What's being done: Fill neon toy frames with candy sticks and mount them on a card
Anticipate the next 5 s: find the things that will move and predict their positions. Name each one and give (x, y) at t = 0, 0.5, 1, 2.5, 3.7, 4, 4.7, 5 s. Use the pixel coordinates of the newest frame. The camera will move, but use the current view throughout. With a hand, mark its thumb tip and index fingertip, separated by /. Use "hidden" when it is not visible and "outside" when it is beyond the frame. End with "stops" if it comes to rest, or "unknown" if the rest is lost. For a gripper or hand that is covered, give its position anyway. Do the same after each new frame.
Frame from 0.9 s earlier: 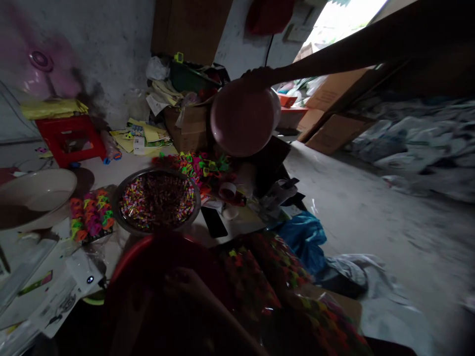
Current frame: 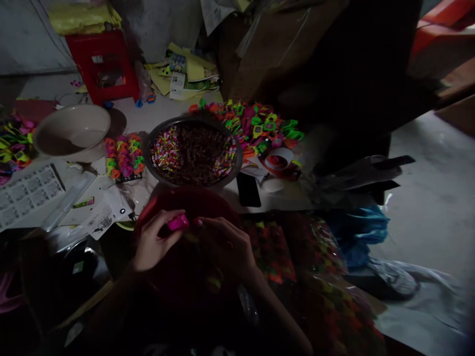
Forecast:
pink toy watch frame: (177, 222) (170, 214) (170, 216) hidden hidden hidden hidden hidden
green toy watch frame: hidden hidden hidden hidden hidden hidden (189, 229) (181, 217)
left hand: (182, 226)/(182, 211) (159, 207)/(163, 198) (178, 220)/(166, 200) unknown
right hand: (201, 233)/(197, 222) (192, 233)/(187, 221) (196, 238)/(190, 222) unknown

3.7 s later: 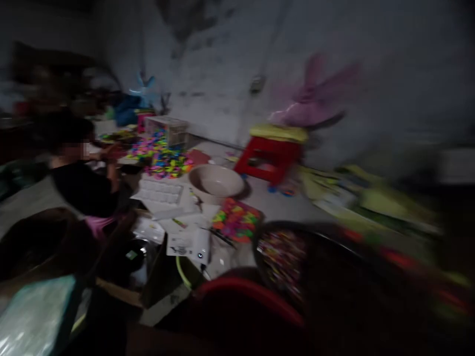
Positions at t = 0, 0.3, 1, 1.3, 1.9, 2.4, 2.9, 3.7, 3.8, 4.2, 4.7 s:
green toy watch frame: hidden hidden (303, 353) (292, 327) (304, 339) outside outside (283, 355) stops
green toy watch frame: hidden hidden (281, 313) (270, 298) (288, 326) hidden hidden hidden hidden hidden hidden
orange toy watch frame: hidden hidden (270, 308) (262, 303) (275, 326) (285, 334) (281, 329) (281, 333) (282, 333) (280, 331) (281, 335)

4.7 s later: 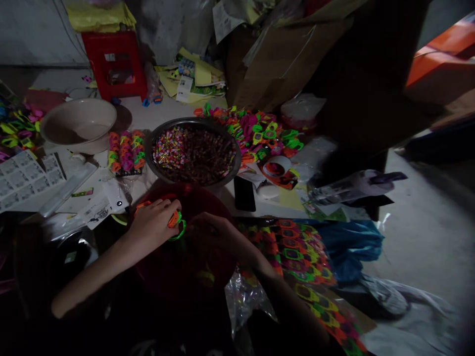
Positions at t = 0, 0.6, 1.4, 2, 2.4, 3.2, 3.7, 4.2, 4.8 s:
green toy watch frame: hidden hidden hidden (160, 220) (162, 213) (174, 216) (164, 215) (166, 215) (185, 214)
orange toy watch frame: (174, 220) (176, 221) (178, 228) (151, 221) (157, 222) (172, 237) (165, 231) (166, 230) (161, 225)
left hand: (174, 223)/(177, 212) (174, 225)/(180, 212) (176, 225)/(184, 216) (166, 225)/(164, 218) (166, 216)/(163, 209) (177, 213)/(182, 213) (169, 213)/(163, 213) (172, 215)/(160, 213) (174, 220)/(165, 214)
right hand: (191, 234)/(188, 228) (193, 232)/(187, 228) (186, 232)/(192, 237) (279, 148)/(264, 162) (195, 212)/(189, 209) (183, 223)/(177, 214) (186, 226)/(177, 217) (184, 227)/(176, 217) (199, 215)/(198, 217)

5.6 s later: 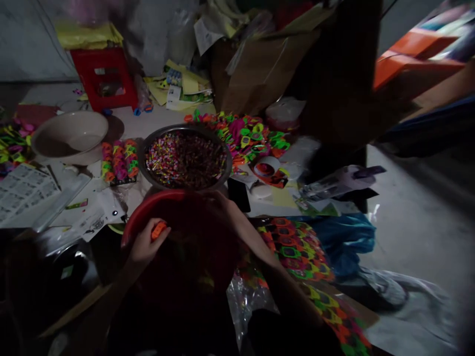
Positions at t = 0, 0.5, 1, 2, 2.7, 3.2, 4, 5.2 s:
orange toy watch frame: (158, 230) (166, 235) (164, 226) (160, 234) (233, 133) hidden hidden hidden
left hand: (167, 228)/(167, 224) (171, 234)/(172, 220) (168, 234)/(166, 233) (173, 237)/(169, 235) (157, 237)/(158, 230) (166, 254)/(166, 244) (160, 260)/(158, 249) (159, 259)/(156, 250)
right hand: (210, 204)/(202, 197) (183, 238)/(171, 229) (181, 236)/(171, 225) (184, 246)/(168, 235) (240, 178)/(242, 167) (194, 182)/(188, 183) (185, 185)/(177, 185) (184, 187)/(183, 186)

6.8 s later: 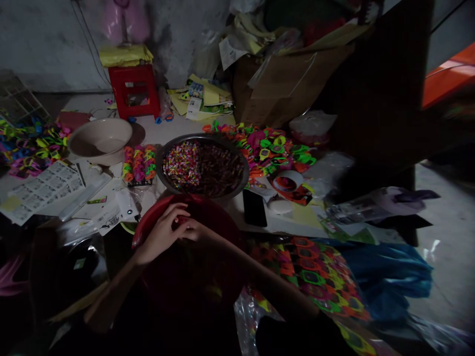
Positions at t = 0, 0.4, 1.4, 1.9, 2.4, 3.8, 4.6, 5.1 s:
orange toy watch frame: hidden hidden (171, 243) (167, 230) (157, 229) (156, 218) (168, 233) (282, 135)
small bunch of candy sticks: hidden hidden hidden hidden hidden (177, 214) (180, 238) (213, 225)
left hand: (185, 219)/(188, 217) (168, 251)/(178, 244) (169, 247)/(172, 236) (168, 239)/(165, 226) (165, 233)/(160, 218) (163, 226)/(160, 220) (162, 238)/(167, 241) (176, 234)/(179, 226)
right hand: (172, 233)/(173, 231) (201, 190)/(203, 195) (190, 188)/(196, 191) (200, 177)/(201, 178) unknown

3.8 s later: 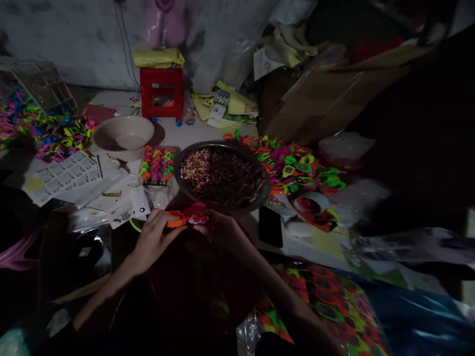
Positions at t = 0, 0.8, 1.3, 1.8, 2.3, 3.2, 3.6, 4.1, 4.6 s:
orange toy watch frame: (176, 220) (185, 237) (321, 153) hidden hidden hidden hidden hidden hidden
yellow toy watch frame: hidden hidden hidden hidden (197, 233) (192, 234) (192, 240) stops
small bunch of candy sticks: (198, 220) (198, 243) (232, 236) (261, 230) (216, 236) (212, 238) (211, 243) (210, 246) (207, 241)
left hand: (182, 229)/(180, 222) (180, 241)/(183, 244) (189, 238)/(192, 230) (193, 248)/(195, 246) (195, 230)/(194, 230) (198, 239)/(200, 238) (194, 244)/(196, 243) (199, 249)/(196, 246) (203, 244)/(195, 245)
right hand: (194, 225)/(194, 220) (207, 246)/(194, 246) (320, 189)/(315, 187) (249, 230)/(251, 228) (217, 242)/(214, 236) (210, 244)/(203, 236) (216, 248)/(202, 240) stops

